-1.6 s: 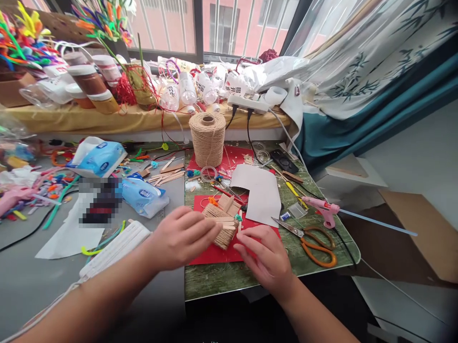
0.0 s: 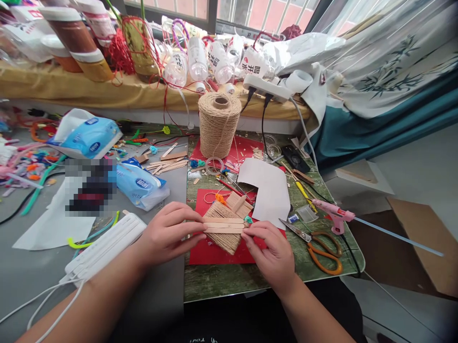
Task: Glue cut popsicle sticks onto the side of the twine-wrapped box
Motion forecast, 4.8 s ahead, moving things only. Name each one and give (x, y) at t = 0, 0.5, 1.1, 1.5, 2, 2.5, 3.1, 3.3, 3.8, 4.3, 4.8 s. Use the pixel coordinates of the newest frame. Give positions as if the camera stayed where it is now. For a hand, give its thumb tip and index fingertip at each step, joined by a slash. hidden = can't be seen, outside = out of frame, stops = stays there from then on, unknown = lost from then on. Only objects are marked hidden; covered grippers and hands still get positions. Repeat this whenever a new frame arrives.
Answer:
twine-wrapped box with flowers: (225, 224) (225, 224) (225, 224) (225, 224) (225, 224) (225, 224) (226, 226) (223, 229) (201, 196) (187, 179) (188, 179)
trimmed popsicle stick: (223, 231) (224, 230) (224, 231) (225, 231) (225, 221) (225, 221) (233, 219) (244, 239) (247, 217) (241, 213) (225, 221)
plain popsicle stick: (223, 220) (223, 220) (223, 220) (225, 220) (224, 221) (224, 220) (233, 218) (242, 237) (242, 214) (234, 217) (223, 221)
left hand: (201, 236)/(208, 229) (201, 232)/(208, 230) (202, 231)/(207, 231) (201, 234)/(207, 233) (202, 222)/(207, 220) (204, 224)/(208, 222) (206, 222)/(210, 201) (206, 227)/(213, 208) (194, 207)/(179, 178) (197, 197)/(167, 169) (231, 231)/(229, 228)
right hand: (247, 237)/(243, 232) (247, 236)/(242, 233) (247, 235)/(243, 233) (246, 238)/(244, 235) (249, 228)/(245, 226) (247, 226)/(242, 222) (255, 232)/(251, 233) (253, 250)/(251, 252) (255, 227)/(251, 227) (250, 220)/(247, 223) (240, 234)/(236, 235)

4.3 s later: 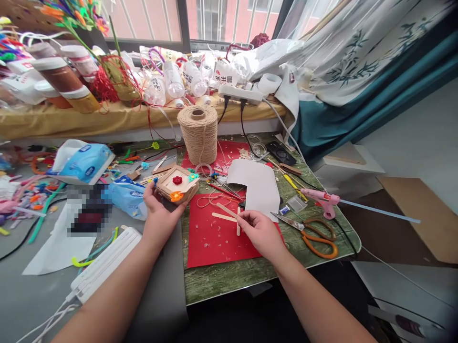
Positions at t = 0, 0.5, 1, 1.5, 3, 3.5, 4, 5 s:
trimmed popsicle stick: (229, 212) (212, 221) (208, 218) (214, 223) (208, 222) (211, 224) (214, 228) (212, 228)
plain popsicle stick: (225, 217) (215, 222) (224, 221) (221, 229) stops
orange-handled scissors: (310, 232) (310, 232) (310, 232) (307, 230) (242, 255) (238, 255) stops
left hand: (187, 204)/(155, 182) (218, 229)/(218, 228) (208, 222)/(210, 232) (211, 229)/(214, 233) (201, 228)/(208, 234) (205, 231)/(211, 239) (206, 235)/(211, 244) (205, 235)/(210, 243)
right hand: (237, 217)/(236, 221) (226, 230)/(225, 233) (235, 225)/(233, 229) (317, 239)/(307, 228) (231, 279)/(238, 262) (225, 275)/(234, 263) (222, 286)/(228, 261) (223, 262)/(232, 266)

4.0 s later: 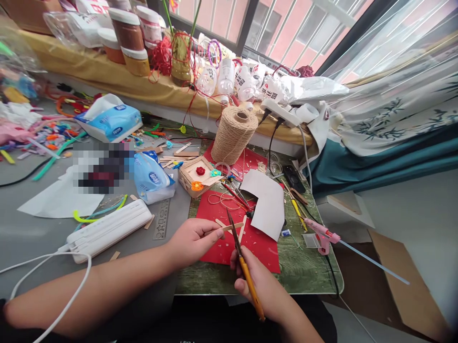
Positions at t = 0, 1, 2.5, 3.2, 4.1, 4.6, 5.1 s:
trimmed popsicle stick: (231, 227) (230, 227) (226, 227) (224, 228) (222, 225) (229, 243) (215, 221)
orange-handled scissors: (243, 259) (239, 258) (237, 257) (230, 257) (243, 247) (253, 247) (235, 259)
left hand: (224, 232)/(222, 241) (223, 231)/(223, 241) (228, 232)/(223, 238) (225, 235)/(221, 243) (224, 229)/(216, 237) (232, 243)/(221, 250) (213, 219)/(209, 229)
right hand: (231, 285)/(232, 263) (228, 262)/(235, 269) (226, 267)/(219, 260) (220, 270)/(211, 248) (233, 253)/(231, 258) (233, 244)/(236, 249) (228, 275)/(218, 265)

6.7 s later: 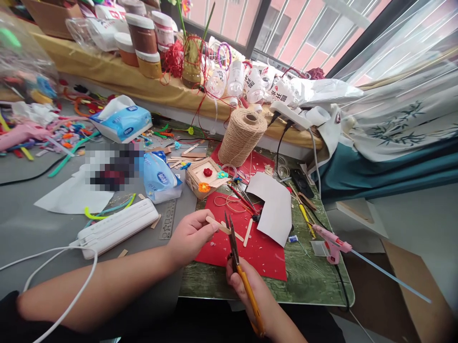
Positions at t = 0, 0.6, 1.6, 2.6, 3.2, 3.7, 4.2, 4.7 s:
trimmed popsicle stick: (218, 226) (217, 225) (238, 222) hidden hidden (267, 283) (271, 256) (256, 248)
orange-handled scissors: (238, 266) (239, 267) (286, 267) (312, 268) stops
notched white sheet: (273, 205) (273, 205) (273, 205) (273, 205) (282, 202) (269, 225) (256, 238) (254, 237)
left hand: (219, 222)/(213, 232) (218, 222)/(213, 232) (234, 222)/(236, 228) (253, 243)/(262, 241) (248, 235)/(254, 233) (251, 260)/(264, 258) (245, 268)/(250, 261) (242, 268)/(248, 256)
right hand: (229, 272)/(228, 277) (227, 274)/(232, 282) (313, 283)/(304, 268) (311, 288)/(304, 280) (292, 260)/(286, 252) (278, 285)/(268, 274) (273, 262)/(267, 252) (261, 257)/(260, 259)

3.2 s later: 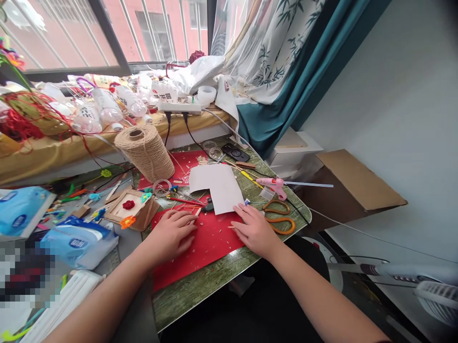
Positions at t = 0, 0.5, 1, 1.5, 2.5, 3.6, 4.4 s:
trimmed popsicle stick: hidden (223, 265) (220, 239) (214, 238) (217, 248) hidden hidden
notched white sheet: (220, 185) (212, 213) (205, 232) (201, 233) stops
left hand: (193, 236)/(200, 230) (190, 260)/(200, 250) (202, 265)/(207, 256) (201, 267)/(204, 253) (202, 269)/(206, 254) (199, 266)/(200, 255) (200, 266)/(200, 255)
right hand: (238, 229)/(233, 226) (232, 259)/(221, 256) (222, 243)/(218, 237) (220, 244)/(221, 245) (223, 250)/(224, 254) (226, 261)/(229, 264) (225, 263)/(229, 266)

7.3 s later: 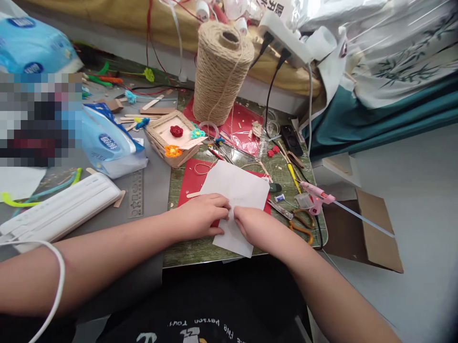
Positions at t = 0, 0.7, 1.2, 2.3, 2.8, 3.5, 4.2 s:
trimmed popsicle stick: hidden (245, 215) (249, 209) (252, 220) (235, 215) (238, 211) hidden
left hand: (223, 233)/(227, 222) (235, 226)/(236, 214) (230, 221)/(229, 218) (223, 222)/(221, 220) (236, 221)/(231, 215) (228, 219)/(232, 220) (223, 230)/(219, 230)
right hand: (235, 221)/(233, 222) (242, 213)/(242, 214) (242, 208)/(238, 209) (252, 222)/(257, 231) (243, 212)/(236, 223) (241, 218)/(232, 213) (238, 227)/(230, 213)

